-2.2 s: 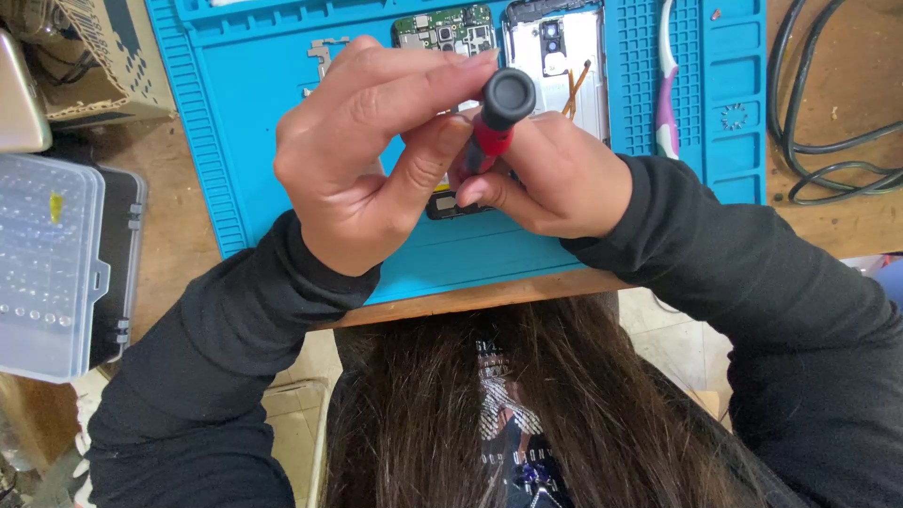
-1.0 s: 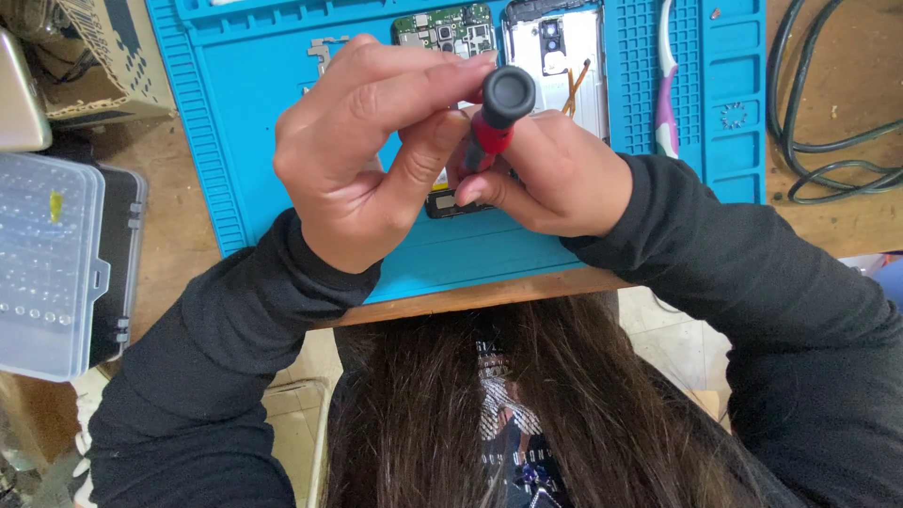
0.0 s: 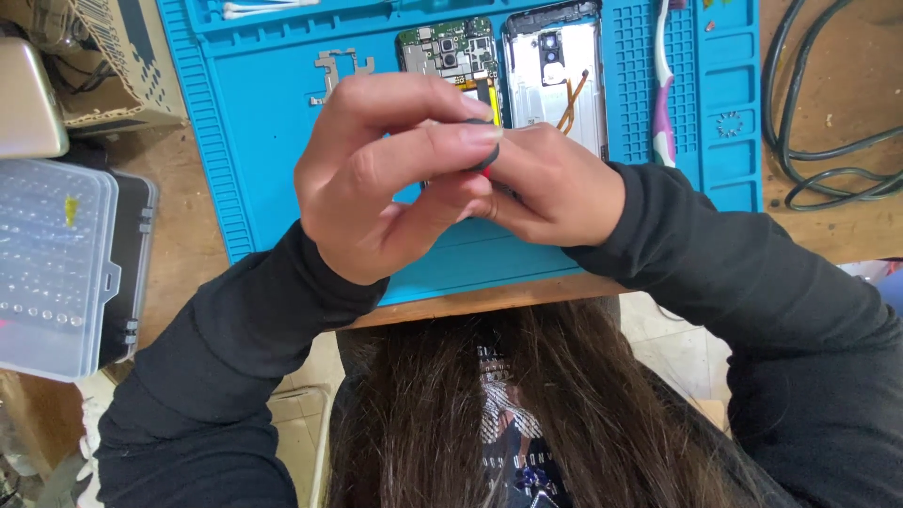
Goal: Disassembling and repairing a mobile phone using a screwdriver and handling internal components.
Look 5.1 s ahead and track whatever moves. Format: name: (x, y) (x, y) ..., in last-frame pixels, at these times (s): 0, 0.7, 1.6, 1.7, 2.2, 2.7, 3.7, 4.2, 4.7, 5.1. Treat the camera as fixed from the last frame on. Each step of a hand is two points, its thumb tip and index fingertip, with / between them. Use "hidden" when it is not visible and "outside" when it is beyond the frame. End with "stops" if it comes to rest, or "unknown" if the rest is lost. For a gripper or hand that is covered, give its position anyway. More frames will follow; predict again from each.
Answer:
red and black screwdriver: (476, 158) (486, 155) (473, 163) (467, 163) (484, 150) (491, 170) (496, 188) (515, 214) (496, 200) (511, 163)
left hand: (470, 186)/(479, 139) (467, 186)/(492, 147) (518, 228)/(479, 179) (491, 207)/(473, 183) (554, 159)/(531, 128) (584, 128)/(552, 133) (579, 128)/(553, 157) (569, 156)/(557, 194) (554, 143)/(537, 177) (580, 151)/(570, 124)
right hand: (469, 200)/(457, 173) (481, 221)/(483, 120) (486, 219)/(491, 165) (482, 204)/(472, 168) (475, 157)/(473, 167) (508, 157)/(474, 132) (500, 179)/(444, 158) (493, 199)/(470, 181) (496, 203)/(488, 201) (510, 171)/(517, 164)

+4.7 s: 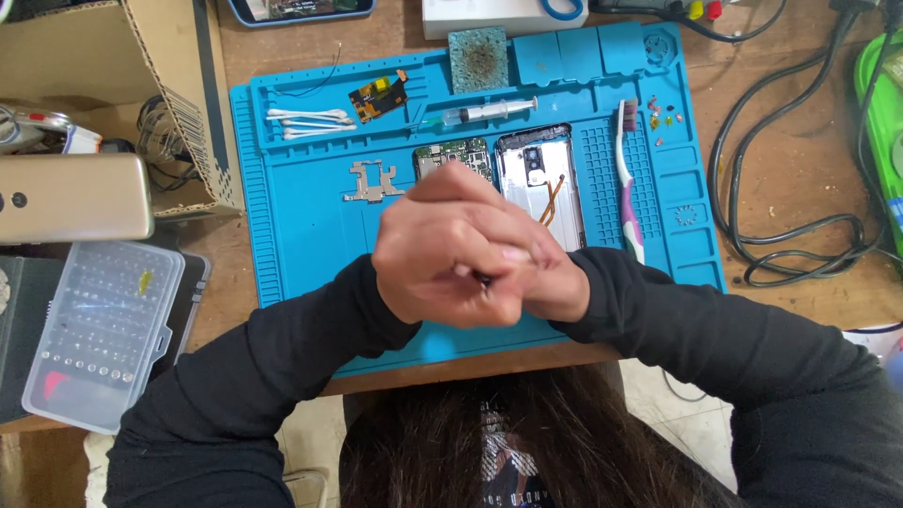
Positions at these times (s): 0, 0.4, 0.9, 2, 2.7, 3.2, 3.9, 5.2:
red and black screwdriver: (484, 278) (493, 252) (491, 253) (490, 225) (479, 224) (485, 260) (470, 231) (477, 273)
left hand: (521, 239)/(507, 262) (533, 246)/(527, 228) (533, 231)/(529, 219) (520, 207)/(524, 201) (509, 195)/(506, 197) (515, 221)/(520, 231) (500, 199)/(493, 208) (510, 231)/(514, 242)
right hand: (486, 280)/(481, 279) (496, 256)/(501, 251) (500, 249)/(509, 229) (492, 228)/(483, 242) (489, 234)/(480, 188) (498, 245)/(502, 223) (485, 270)/(488, 191) (489, 248)/(513, 239)

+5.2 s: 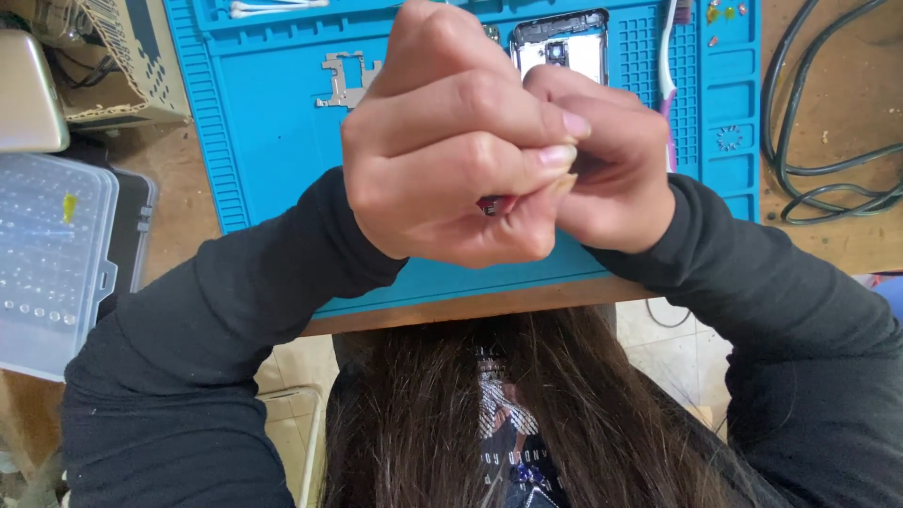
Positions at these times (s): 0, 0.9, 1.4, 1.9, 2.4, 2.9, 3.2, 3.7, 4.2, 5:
red and black screwdriver: (492, 205) (485, 171) (492, 190) (488, 186) (484, 182) (485, 182) (484, 187) (487, 193) stops
left hand: (552, 145)/(555, 162) (545, 123)/(530, 133) (550, 139)/(539, 145) (554, 167)/(566, 188) (542, 126)/(531, 140) (546, 130)/(528, 138) (546, 132)/(532, 142) (555, 134)/(539, 150) (556, 142)/(553, 160) (550, 148)/(541, 161)
right hand: (507, 170)/(535, 159) (512, 151)/(534, 90) (517, 176)/(528, 133) (535, 155)/(551, 180) (509, 167)/(520, 134) (523, 174)/(538, 105) (520, 160)/(528, 117) (519, 169)/(539, 108) (497, 194)/(529, 134) (526, 171)/(519, 114)

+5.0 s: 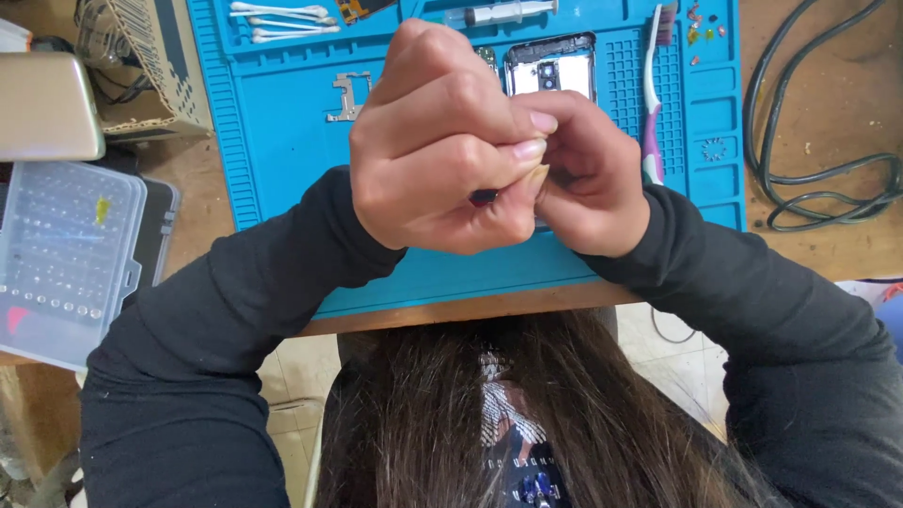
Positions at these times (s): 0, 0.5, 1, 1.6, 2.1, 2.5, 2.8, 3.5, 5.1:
red and black screwdriver: (484, 196) (477, 186) (489, 179) (494, 173) (494, 174) (496, 173) (497, 171) (500, 175) hidden
right hand: (520, 174)/(513, 124) (504, 193)/(504, 147) (505, 194)/(496, 178) (505, 192)/(500, 170) (508, 190)/(503, 170) (515, 184)/(527, 177) (511, 186)/(511, 169) (519, 183)/(519, 163) (483, 129)/(456, 138)

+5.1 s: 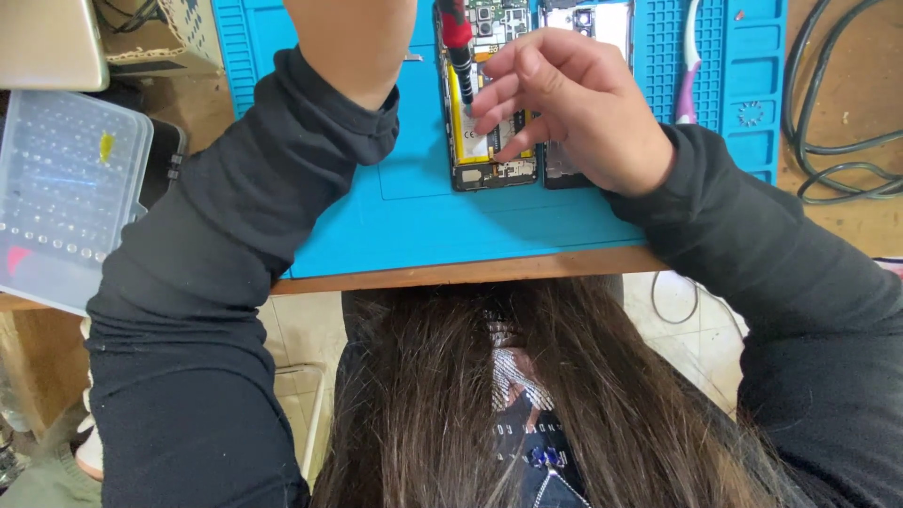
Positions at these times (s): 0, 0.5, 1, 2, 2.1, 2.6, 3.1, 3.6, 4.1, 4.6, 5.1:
red and black screwdriver: hidden hidden hidden (480, 94) (479, 95) (488, 113) (537, 112) (612, 113) (604, 121) (608, 120) (587, 140)
right hand: (521, 62)/(489, 75) (502, 92)/(482, 81) (520, 157)/(501, 142) (787, 108)/(786, 78) (789, 105)/(787, 75) (584, 134)/(585, 89) (518, 177)/(524, 158) (557, 174)/(548, 152) (553, 166)/(552, 153) (553, 165)/(549, 151) (581, 158)/(548, 147)

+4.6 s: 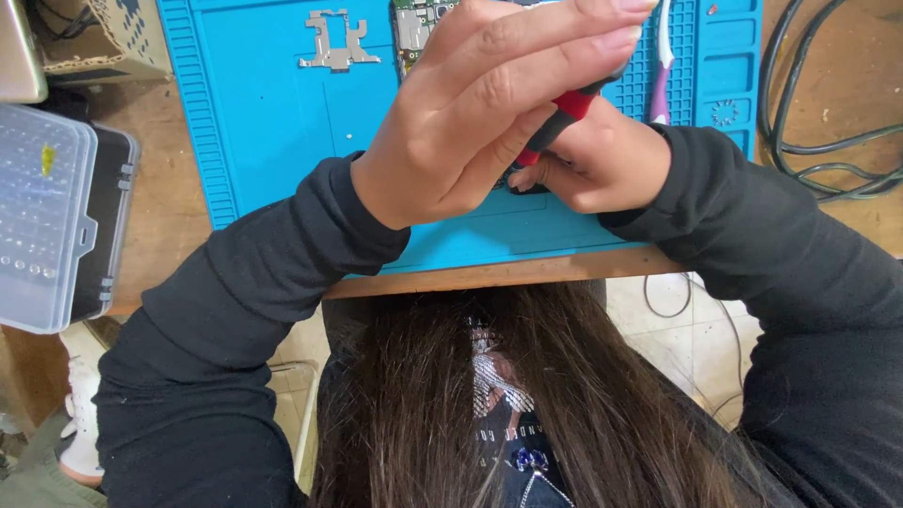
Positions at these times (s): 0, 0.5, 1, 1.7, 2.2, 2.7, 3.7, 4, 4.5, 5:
red and black screwdriver: (559, 121) (540, 142) (558, 132) (561, 150) (535, 122) (533, 118) (550, 148) (564, 132) (583, 136) (583, 144)
left hand: (535, 105)/(616, 41) (576, 150)/(607, 92) (565, 163)/(588, 130) (578, 178)/(582, 138) (565, 184)/(568, 90) (561, 178)/(570, 78) (566, 161)/(590, 141) (571, 145)/(596, 127) (576, 162)/(616, 144) (575, 149)/(618, 151)
right hand: (514, 167)/(510, 152) (544, 159)/(510, 147) (521, 179)/(492, 156) (564, 156)/(552, 161) (651, 105)/(632, 116) (673, 91)/(659, 157) (532, 187)/(553, 146) (552, 144)/(533, 141) (562, 160)/(539, 151) (576, 174)/(563, 138)

